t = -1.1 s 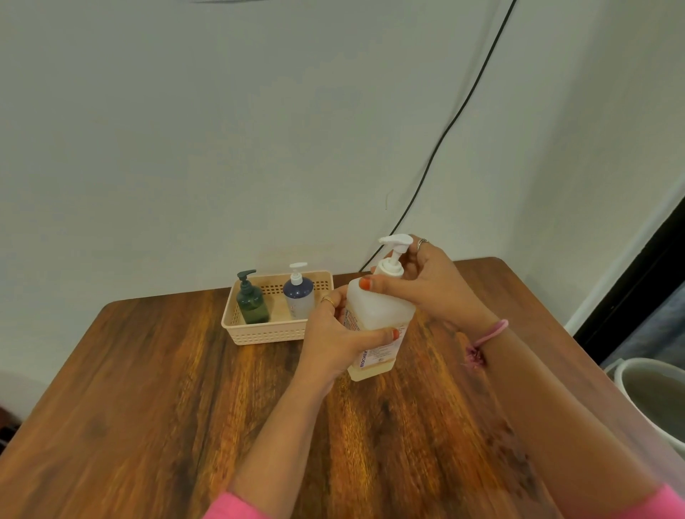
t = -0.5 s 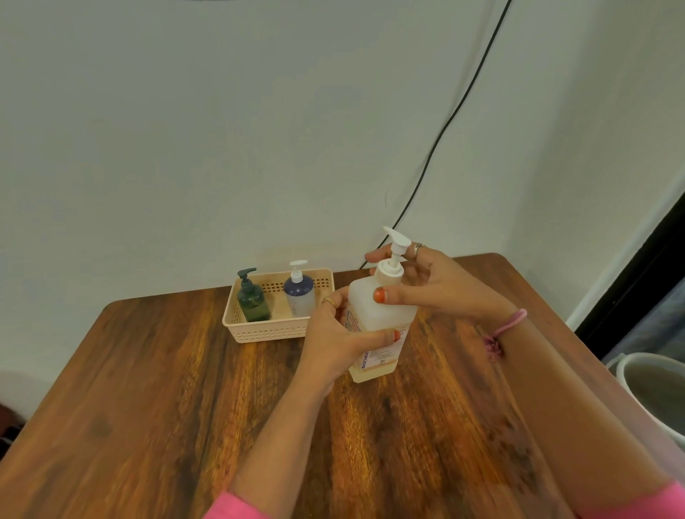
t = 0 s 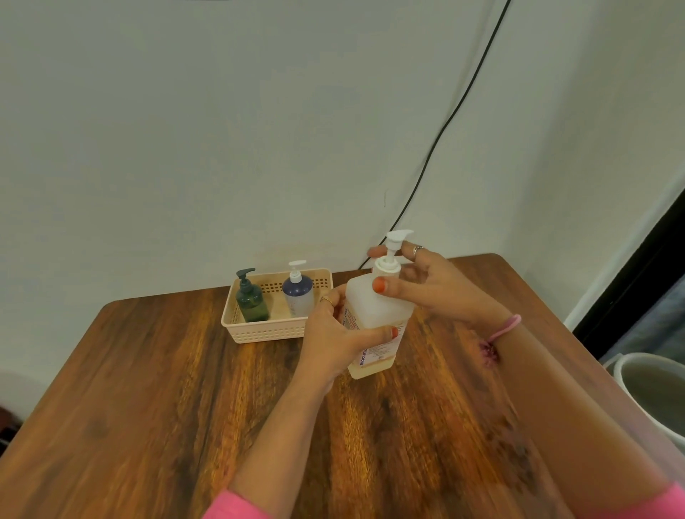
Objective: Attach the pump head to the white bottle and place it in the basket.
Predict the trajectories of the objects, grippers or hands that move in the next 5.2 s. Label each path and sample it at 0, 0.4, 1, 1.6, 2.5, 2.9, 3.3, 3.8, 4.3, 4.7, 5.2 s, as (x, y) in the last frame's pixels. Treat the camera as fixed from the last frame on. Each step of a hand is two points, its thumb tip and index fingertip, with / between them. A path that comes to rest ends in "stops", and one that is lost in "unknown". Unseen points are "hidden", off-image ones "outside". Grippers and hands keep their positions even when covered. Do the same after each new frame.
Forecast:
white translucent square bottle: (377, 322) (373, 320) (375, 317) (380, 322) (377, 315) (373, 311) (376, 308) (380, 309) (380, 309) (378, 306) (374, 312)
left hand: (397, 335)/(362, 287) (392, 331)/(358, 285) (394, 331)/(359, 284) (398, 334)/(363, 288) (393, 327)/(357, 282) (390, 321)/(354, 279) (392, 316)/(358, 279) (393, 317)/(363, 281) (394, 318)/(369, 283) (393, 316)/(366, 280) (391, 322)/(359, 279)
right hand: (377, 280)/(369, 254) (373, 280)/(371, 255) (380, 282)/(373, 255) (369, 284)/(382, 264) (378, 274)/(368, 252) (376, 278)/(366, 247) (372, 274)/(371, 253) (378, 278)/(369, 259) (386, 273)/(367, 260) (385, 271)/(366, 259) (385, 277)/(368, 248)

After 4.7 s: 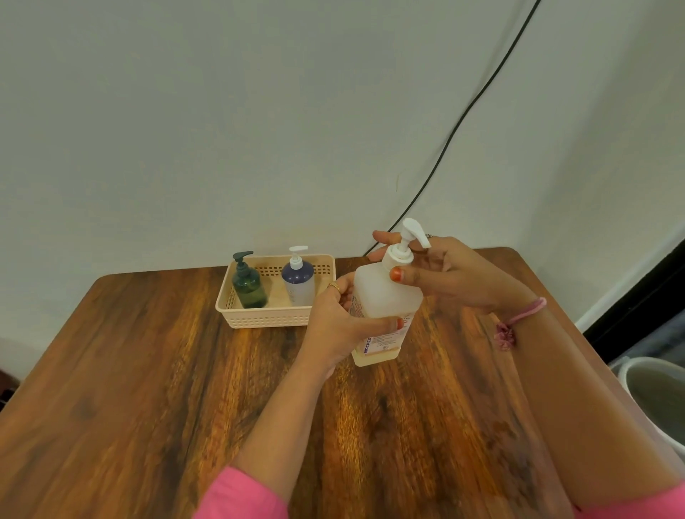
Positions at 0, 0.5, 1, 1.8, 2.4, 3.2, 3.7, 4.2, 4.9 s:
white translucent square bottle: (384, 310) (380, 318) (380, 326) (381, 333) (375, 328) (375, 320) (378, 314) (381, 304) (386, 281)
left hand: (401, 323)/(372, 279) (399, 332)/(364, 277) (401, 340)/(363, 283) (403, 348)/(367, 293) (398, 344)/(361, 285) (397, 334)/(358, 280) (399, 329)/(362, 274) (402, 318)/(367, 269) (395, 286)/(366, 257)
right hand: (397, 274)/(374, 257) (396, 283)/(378, 245) (380, 289)/(382, 248) (382, 294)/(381, 244) (374, 280)/(378, 237) (369, 283)/(371, 241) (374, 277)/(369, 239) (386, 289)/(383, 238) (392, 289)/(397, 255)

